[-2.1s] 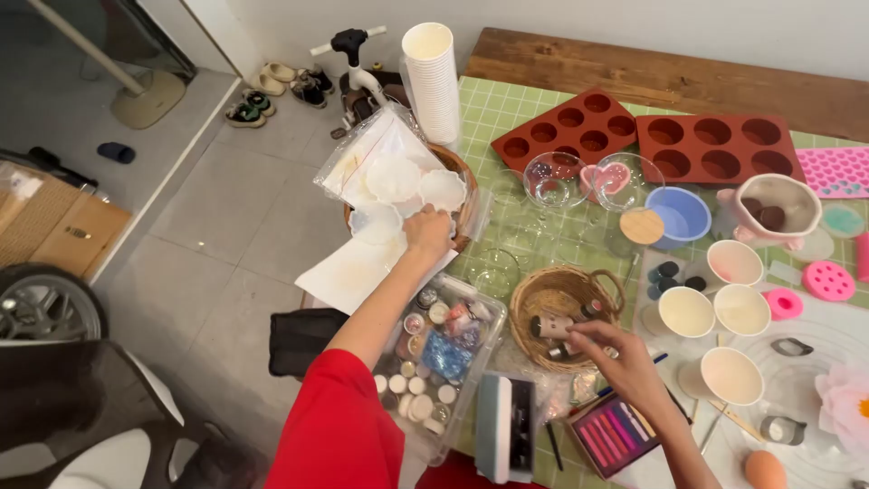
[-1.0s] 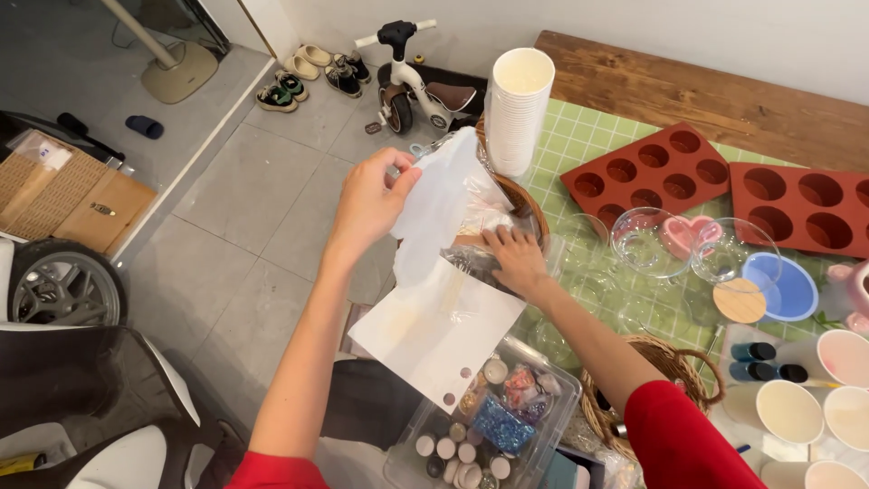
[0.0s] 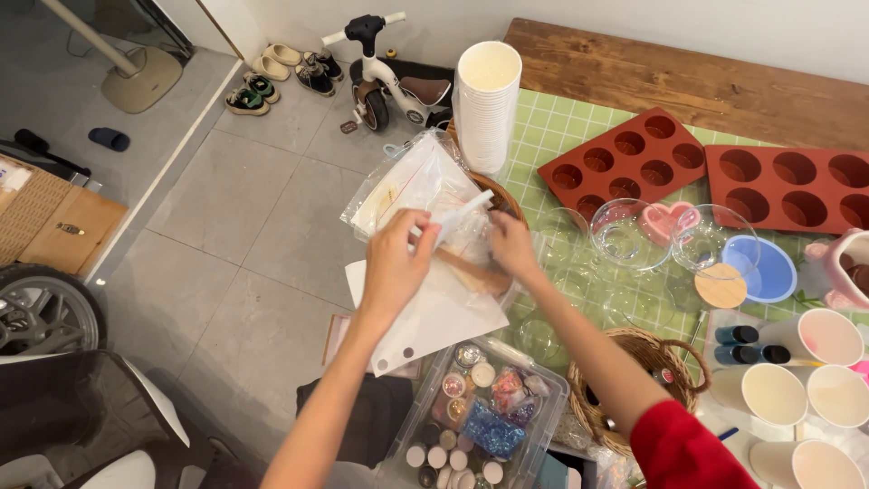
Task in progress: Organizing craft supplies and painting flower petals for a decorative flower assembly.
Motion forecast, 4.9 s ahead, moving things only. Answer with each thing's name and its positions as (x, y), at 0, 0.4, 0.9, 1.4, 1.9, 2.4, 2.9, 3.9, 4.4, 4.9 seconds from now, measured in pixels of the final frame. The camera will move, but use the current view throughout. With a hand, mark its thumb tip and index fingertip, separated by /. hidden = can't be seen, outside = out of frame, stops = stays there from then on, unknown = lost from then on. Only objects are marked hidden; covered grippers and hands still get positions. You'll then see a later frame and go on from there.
translucent white silicone mold: (448, 221) (435, 255) (431, 255) (473, 261) (506, 298) (556, 355) (556, 355) hidden hidden hidden
large clear zip bag of wick supplies: (464, 231) (462, 219) (465, 188) (538, 179) (664, 337) outside outside outside outside outside
left hand: (435, 226)/(428, 225) (423, 264)/(426, 268) (400, 277)/(408, 282) (461, 267)/(447, 253) (611, 339)/(622, 338) outside outside outside outside outside
right hand: (484, 234)/(480, 228) (486, 225)/(491, 229) (506, 195)/(520, 198) (598, 206)/(603, 202) (765, 378)/(691, 342) outside outside outside outside outside

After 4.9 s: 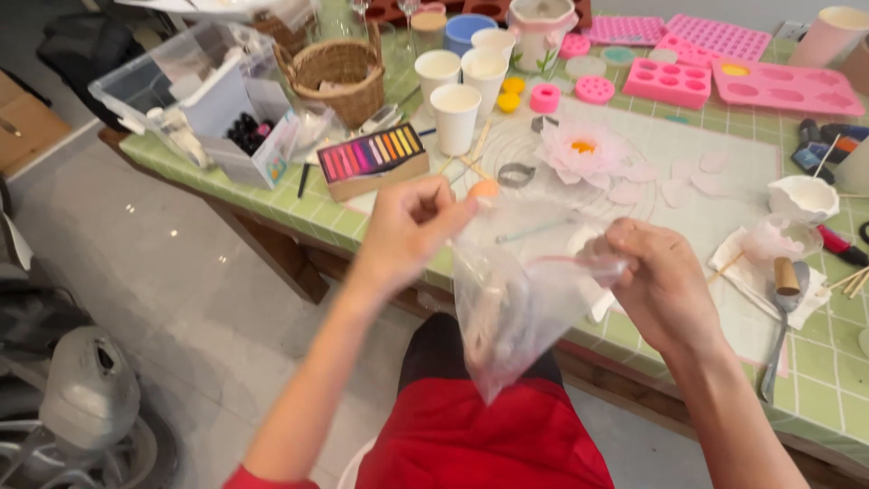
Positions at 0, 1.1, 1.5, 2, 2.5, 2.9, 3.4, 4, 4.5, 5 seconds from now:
large clear zip bag of wick supplies: (516, 296) (467, 241) (450, 239) (457, 232) (454, 237) (444, 253) (451, 250) (527, 231) (474, 245) (452, 253)
small bag of metal wick tabs: hidden hidden hidden hidden hidden hidden (453, 267) (355, 146) (398, 217) (398, 217)
left hand: (471, 207)/(444, 230) (474, 206)/(465, 213) (458, 181)/(462, 182) (451, 164)/(453, 172) (436, 209)/(438, 198) (468, 245)/(471, 248) (464, 241)/(450, 236) (326, 94)/(326, 124) (417, 149)/(425, 135) (428, 276)/(464, 216)
right hand: (622, 230)/(618, 257) (489, 307)/(544, 202) (460, 312)/(530, 229) (468, 309)/(542, 233) (470, 310)/(537, 236) (475, 315)/(525, 242) (468, 314)/(527, 244) (495, 300)/(566, 243) (484, 313)/(548, 253) (500, 299)/(511, 284)

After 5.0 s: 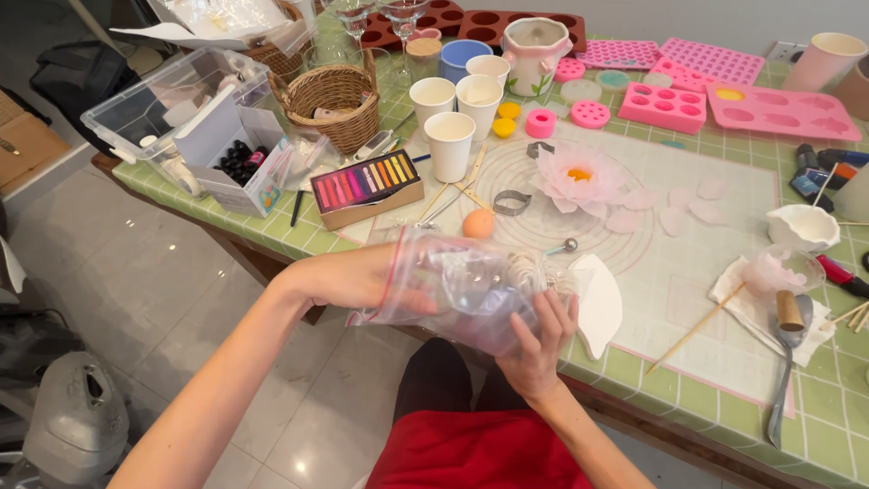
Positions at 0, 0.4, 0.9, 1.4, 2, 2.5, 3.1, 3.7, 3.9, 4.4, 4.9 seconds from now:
large clear zip bag of wick supplies: (462, 288) (466, 294) (482, 290) (608, 246) (507, 249) (381, 190) outside outside outside stops
bundle of cream wick string: hidden (493, 274) (462, 209) (404, 199) hidden hidden (433, 256) stops
box of colored pastels: (367, 186) (367, 186) (367, 186) (367, 186) (367, 186) (367, 186) (367, 186) (367, 186) (367, 186) (370, 192) (384, 190)
left hand: (435, 309)/(473, 247) (466, 300)/(478, 261) (459, 209)/(469, 188) (388, 171)/(386, 150) (455, 161)/(480, 158) (315, 133)/(338, 134) outside (299, 5)/outside (363, 84)/(365, 75) (360, 206)/(346, 171) (403, 184)/(393, 153)
right hand: (506, 326)/(518, 313) (491, 331)/(525, 328) (504, 338)/(551, 306) (585, 309)/(572, 282) (552, 298)/(507, 279) (422, 275)/(427, 242) (423, 141)/(426, 122) (441, 174)/(433, 169) (431, 189)/(427, 185) (468, 297)/(466, 288) (493, 302)/(483, 302)

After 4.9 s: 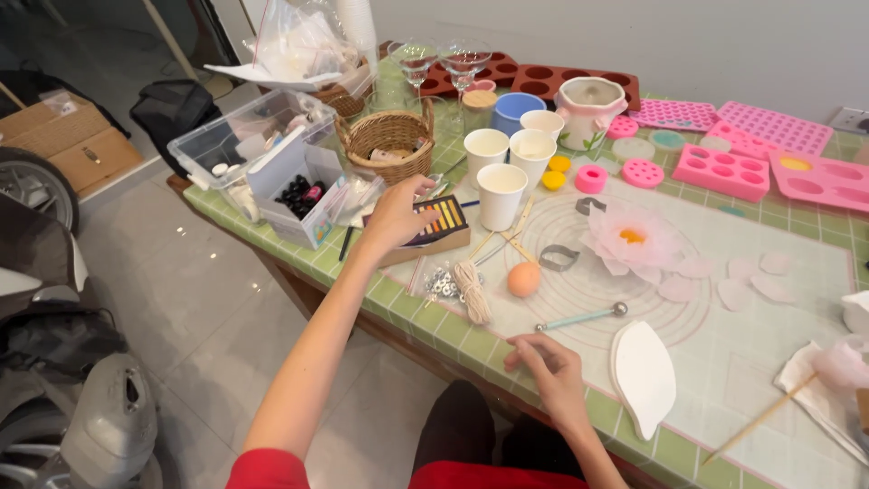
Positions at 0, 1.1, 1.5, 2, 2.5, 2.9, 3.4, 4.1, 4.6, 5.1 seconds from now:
white paper cup holding petals: (501, 194) (635, 329) (607, 312) (586, 306) (629, 308) (574, 309) (673, 318) (661, 327) (644, 331) (644, 313)
pale pink petal: hidden hidden hidden hidden (569, 261) (581, 299) hidden hidden hidden hidden
left hand: (440, 220)/(433, 189) (631, 364)/(659, 294) (600, 316)/(596, 298) (577, 309)/(577, 296) (560, 277)/(562, 264) (563, 309)/(568, 299) (544, 301)/(540, 292) (593, 336)/(596, 315) (635, 327)/(626, 324) (636, 304)/(627, 296)
right hand: (521, 346)/(510, 344) (653, 305)/(607, 286) (639, 298)/(608, 276) (642, 301)/(593, 278) (659, 300)/(630, 281) (602, 307)/(569, 294) (676, 307)/(647, 290) (683, 317)/(653, 295) (657, 321)/(629, 297) (654, 305)/(624, 284)

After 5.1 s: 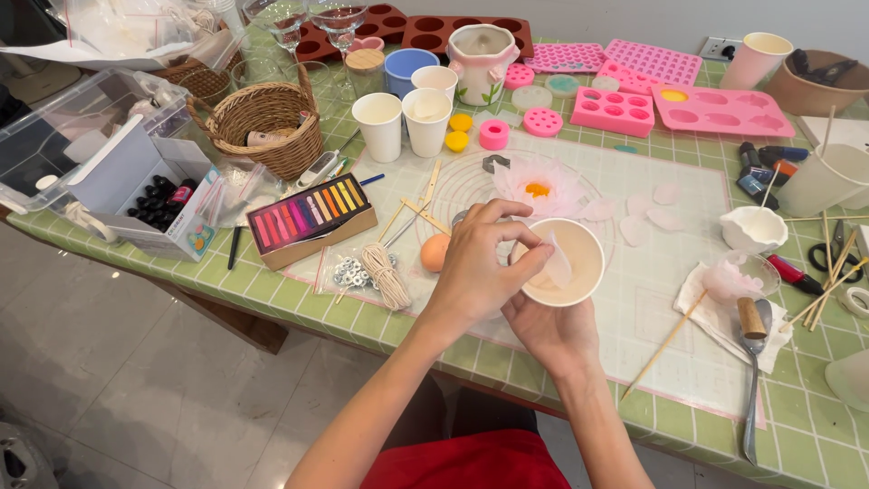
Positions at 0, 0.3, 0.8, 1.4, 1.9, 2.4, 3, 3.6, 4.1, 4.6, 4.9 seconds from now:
white paper cup holding petals: (558, 264) (557, 265) (551, 272) (550, 275) (532, 276) (532, 270) (531, 289) (659, 240) (616, 269) (588, 293) (601, 274)
pale pink petal: (555, 264) (555, 265) (547, 270) (551, 269) (526, 262) hidden hidden (502, 309) (495, 308) stops
left hand: (547, 258)/(538, 251) (546, 258)/(531, 253) (542, 260)/(533, 251) (544, 258)/(532, 252) (522, 260)/(518, 252) (529, 283)/(522, 247) (522, 285)/(514, 267) (507, 298)/(491, 295) (508, 279)/(490, 270) (577, 287)/(566, 286) (588, 273)/(583, 262)
right hand: (565, 255)/(537, 238) (563, 254)/(534, 241) (563, 260)/(535, 244) (558, 260)/(528, 244) (534, 267)/(508, 251) (544, 265)/(513, 247) (560, 267)/(521, 247) (675, 265)/(620, 242) (644, 272)/(603, 243) (619, 284)/(580, 252) (622, 275)/(587, 247)

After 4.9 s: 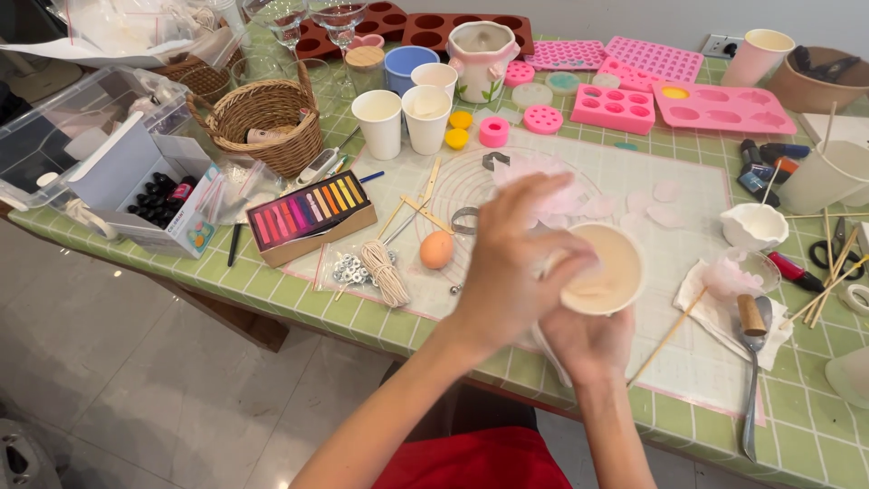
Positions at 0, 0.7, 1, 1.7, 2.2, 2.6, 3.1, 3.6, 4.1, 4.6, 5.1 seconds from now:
white paper cup holding petals: (599, 270) (602, 259) (491, 176) (382, 145) stops
pink flower with orange center: (540, 183) (540, 183) (540, 183) (540, 183) (532, 190) (531, 190) (532, 164) (585, 181) (596, 201) (586, 201) (581, 202)
pale pink petal: (493, 305) (493, 305) (493, 305) (493, 305) (493, 305) (493, 305) (493, 305) (493, 305) (492, 296) (510, 209) (535, 217)
left hand: (586, 269)/(580, 258) (526, 242)/(520, 218) (460, 156)/(458, 160) (428, 131)/(417, 110) (504, 162)/(485, 162) (509, 173)/(495, 169) (491, 171)/(516, 170) (514, 132)/(520, 137) (499, 288)/(490, 282) (510, 196)/(504, 201) (531, 202)/(525, 202)
right hand: (621, 271)/(586, 244) (628, 268)/(585, 241) (578, 244)/(534, 228) (628, 239)/(600, 233) (593, 209)/(558, 215) (591, 202)/(556, 199) (594, 192)/(603, 155) (585, 202)/(573, 169) (593, 229)/(568, 188) (574, 229)/(566, 188) (577, 223)/(563, 195)

